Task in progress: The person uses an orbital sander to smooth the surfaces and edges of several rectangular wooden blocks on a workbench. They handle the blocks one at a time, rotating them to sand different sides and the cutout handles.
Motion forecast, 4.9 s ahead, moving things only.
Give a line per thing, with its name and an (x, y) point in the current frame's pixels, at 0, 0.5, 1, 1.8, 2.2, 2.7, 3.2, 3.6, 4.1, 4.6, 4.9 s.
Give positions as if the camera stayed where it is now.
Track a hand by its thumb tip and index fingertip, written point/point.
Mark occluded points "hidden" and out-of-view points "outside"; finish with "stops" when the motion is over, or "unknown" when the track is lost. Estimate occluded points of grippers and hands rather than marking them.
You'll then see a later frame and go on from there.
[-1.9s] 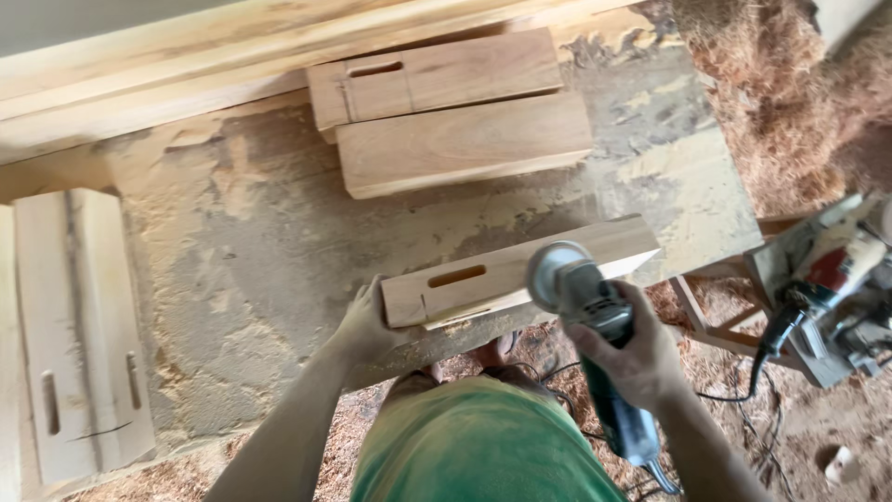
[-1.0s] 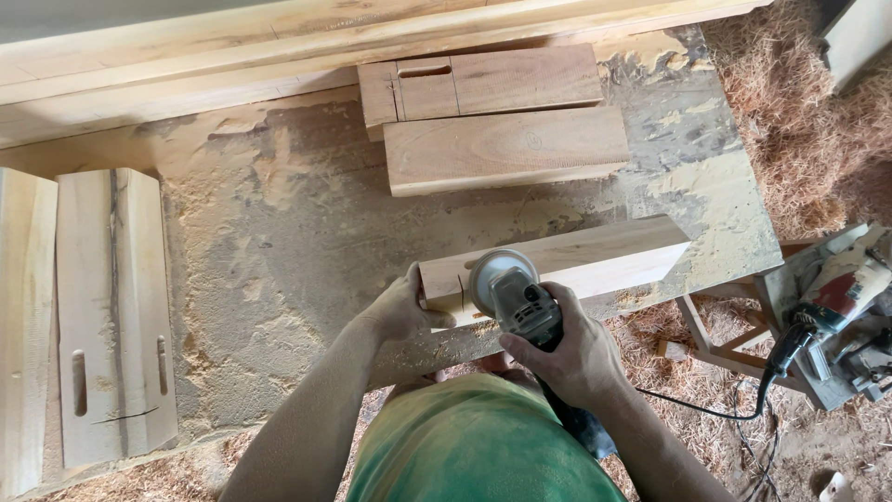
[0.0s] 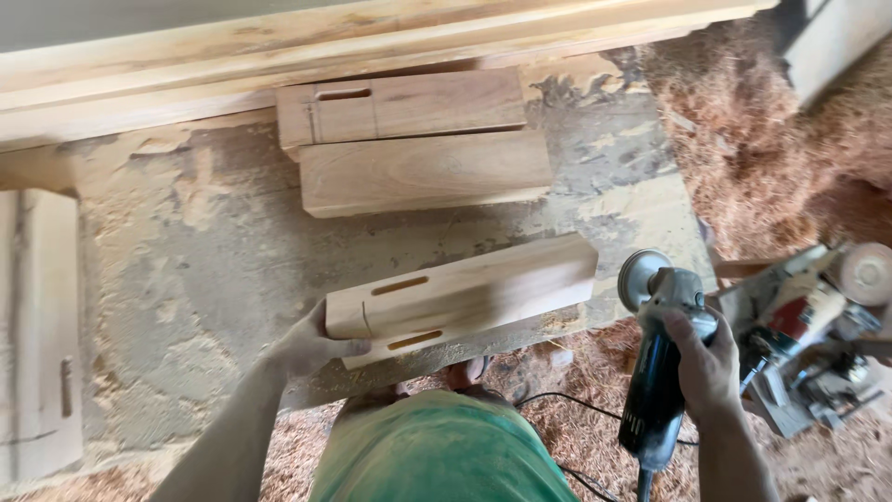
dark teal angle grinder with sanding disc: (663, 356) (534, 370) (515, 363) (605, 335) (670, 330) (597, 364) (562, 335) (576, 364) (597, 425) (605, 381) (579, 354)
pale slotted wooden block: (463, 298) (460, 292) (459, 295) (447, 298) (435, 294) (389, 324) (392, 322) (392, 317) (391, 312) (394, 325) (392, 333)
left hand: (366, 348)/(354, 302) (349, 317)/(366, 344) (348, 321)/(367, 341) (344, 320)/(361, 339) (326, 327)/(332, 340) (379, 337)/(347, 288) (439, 345)/(422, 280) (436, 340)/(426, 270) (436, 338)/(436, 260) (444, 348)/(437, 273) (445, 344)/(435, 280)
right hand: (671, 315)/(660, 312) (503, 377)/(534, 314) (482, 369)/(514, 309) (580, 314)/(604, 288) (679, 281)/(659, 285) (609, 308)/(571, 329) (570, 271)/(536, 306) (583, 300)/(550, 331) (610, 366)/(570, 402) (622, 321)/(576, 343) (587, 291)/(551, 326)

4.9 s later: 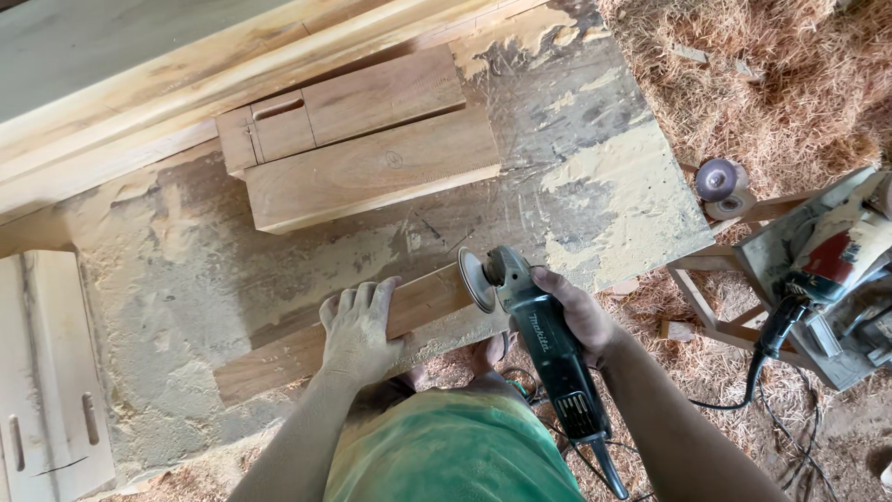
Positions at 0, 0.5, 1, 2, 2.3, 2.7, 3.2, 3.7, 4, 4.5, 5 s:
dark teal angle grinder with sanding disc: (544, 337) (558, 376) (581, 384) (555, 387) (583, 417) (582, 376) (538, 362) (570, 414) (605, 404) hidden hidden
pale slotted wooden block: (355, 335) (353, 322) (364, 321) (362, 314) (362, 311) (349, 329) (347, 319) (352, 315) (352, 271) (299, 377) outside
left hand: (412, 339)/(394, 277) (413, 336)/(393, 274) (422, 346)/(407, 263) (417, 340)/(410, 259) (411, 342)/(412, 255) (408, 332)/(408, 275) (394, 339)/(391, 272) (391, 337)/(385, 268) (386, 311)/(371, 219) (376, 367)/(338, 291) (67, 384)/outside
right hand: (542, 271)/(518, 310) (557, 309)/(527, 335) (590, 319)/(555, 346) (555, 323)/(529, 346) (588, 366)/(558, 386) (595, 314)/(556, 347) (547, 297)/(516, 327) (574, 357)/(540, 367) (618, 356)/(582, 385) unknown

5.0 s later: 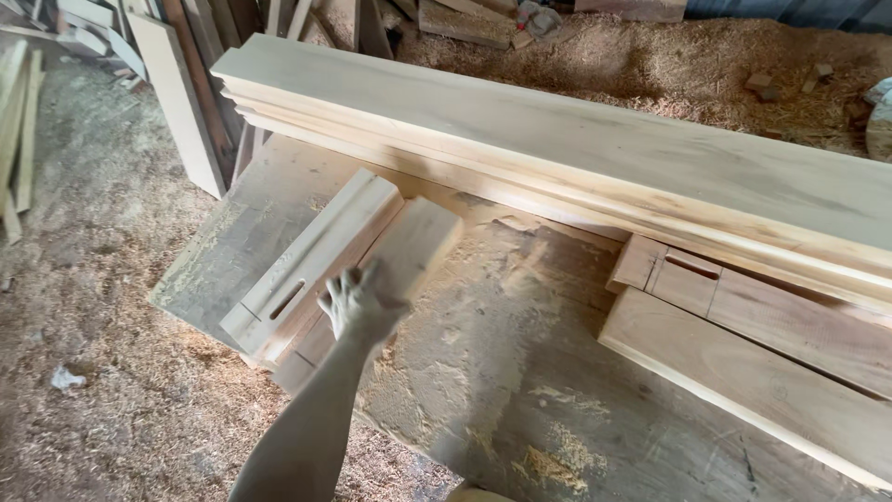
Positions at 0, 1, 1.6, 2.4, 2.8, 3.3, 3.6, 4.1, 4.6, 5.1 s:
pale slotted wooden block: (371, 293) (348, 279) stops
tan slotted wooden block: (753, 386) (706, 347) (719, 439) (621, 469) (503, 387) (537, 404) (547, 412) (638, 501) outside outside
left hand: (409, 313)/(380, 256) (631, 356)/(663, 293) (616, 452)/(649, 402) (503, 483)/(520, 418) (462, 490)/(414, 447) (477, 398)/(533, 364) (526, 446)/(548, 388) outside/(617, 454) outside/(514, 428) (516, 501)/(524, 441)
right hand: (752, 476)/(711, 467) outside outside outside outside outside outside outside outside outside

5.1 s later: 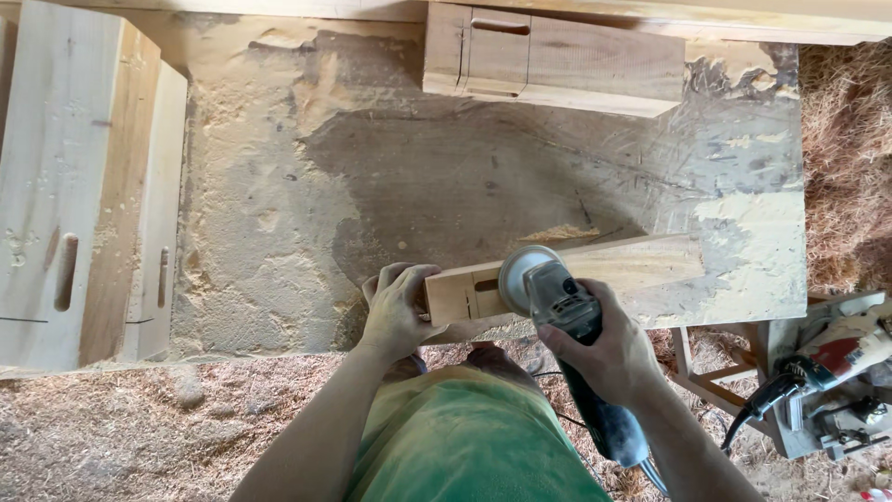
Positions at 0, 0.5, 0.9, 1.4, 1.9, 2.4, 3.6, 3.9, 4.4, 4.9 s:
dark teal angle grinder with sanding disc: (573, 346) (519, 346) (496, 339) (505, 341) (557, 344) (604, 336) (644, 320) (679, 311) (681, 311) (672, 315)
tan slotted wooden block: (564, 278) (559, 275) (559, 275) (560, 275) (560, 275) (553, 275) (525, 276) (506, 275) (484, 274) (516, 278)
left hand: (449, 326)/(436, 272) (456, 325)/(435, 269) (450, 325)/(438, 269) (447, 322)/(437, 272) (445, 322)/(432, 273) (446, 313)/(428, 268) (429, 311)/(414, 259) (417, 308)/(405, 253) (414, 308)/(393, 256) (428, 308)/(413, 258)
right hand: (541, 334)/(579, 286) (482, 342)/(521, 288) (456, 347)/(499, 284) (467, 351)/(502, 294) (521, 335)/(556, 287) (573, 320)/(607, 283) (617, 304)/(636, 281) (655, 289)/(677, 264) (665, 285)/(674, 267) (655, 285)/(673, 264)

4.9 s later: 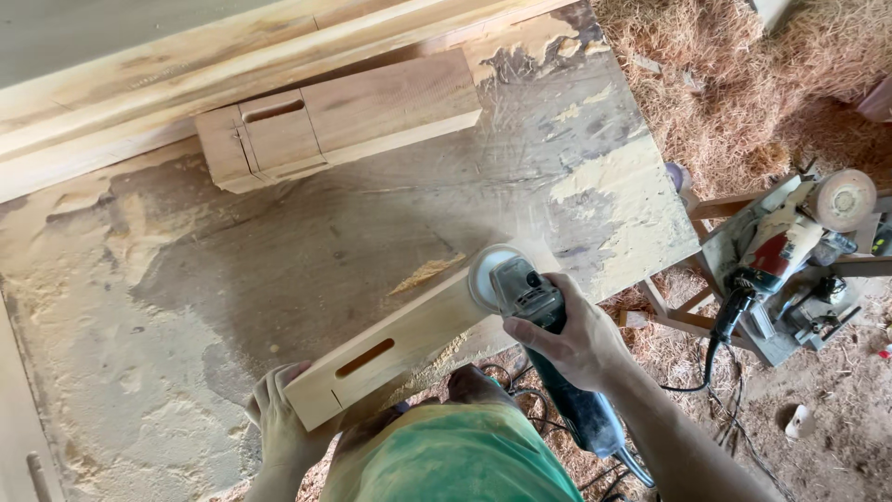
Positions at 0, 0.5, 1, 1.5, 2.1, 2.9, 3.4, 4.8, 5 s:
dark teal angle grinder with sanding disc: (546, 342) (517, 362) (456, 403) (388, 442) (369, 446) (490, 373) (578, 319) (394, 427) (357, 444)
tan slotted wooden block: (422, 336) (429, 328) (442, 326) (441, 326) (445, 324) (430, 325) (429, 323) (438, 320) (435, 316)
right hand: (509, 326)/(542, 281) (476, 352)/(508, 301) (410, 406)/(448, 342) (335, 452)/(384, 372) (319, 472)/(358, 377) (449, 366)/(482, 314) (547, 287)/(578, 266) (345, 441)/(391, 359) (310, 477)/(347, 384)

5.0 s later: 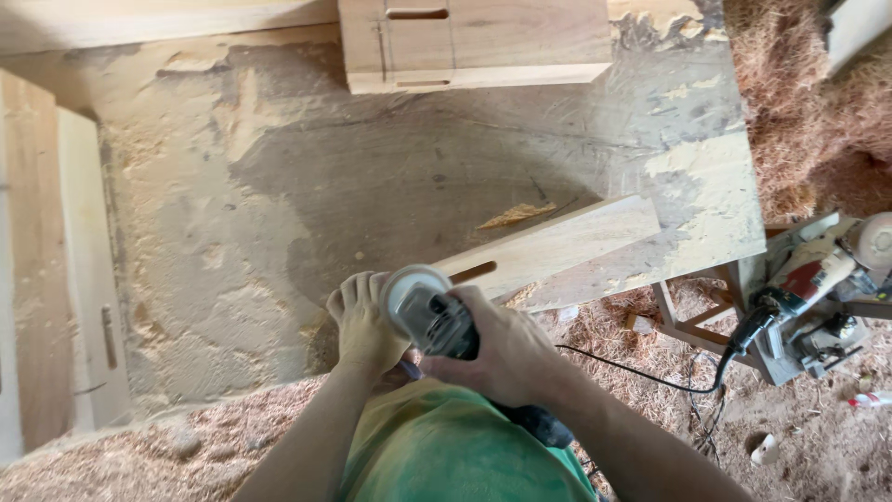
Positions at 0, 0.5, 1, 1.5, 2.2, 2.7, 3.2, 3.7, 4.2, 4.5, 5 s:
dark teal angle grinder with sanding disc: (464, 351) (608, 308) (712, 279) (699, 280) (634, 262) (690, 308) (621, 345) (611, 345) (744, 324) (727, 309) (667, 271)
tan slotted wooden block: (523, 259) (504, 263) (493, 262) (500, 248) (488, 244) (512, 284) (525, 281) (521, 279) (518, 276) (514, 261) (494, 211)
left hand: (416, 328)/(391, 277) (405, 318)/(384, 272) (408, 319)/(380, 270) (428, 312)/(387, 278) (425, 333)/(351, 265) (445, 357)/(396, 311) (411, 339)/(410, 313) (409, 341)/(409, 314) (404, 336)/(410, 308) (396, 330)/(392, 278) (413, 286)/(337, 237)
right hand: (424, 369)/(452, 297) (575, 296)/(598, 256) (709, 236)/(715, 235) (711, 255)/(699, 227) (619, 250)/(622, 206) (696, 285)/(693, 235) (581, 329)/(613, 278) (569, 330)/(596, 276) (720, 273)/(737, 265) (734, 264)/(739, 251) (668, 252)/(677, 211)

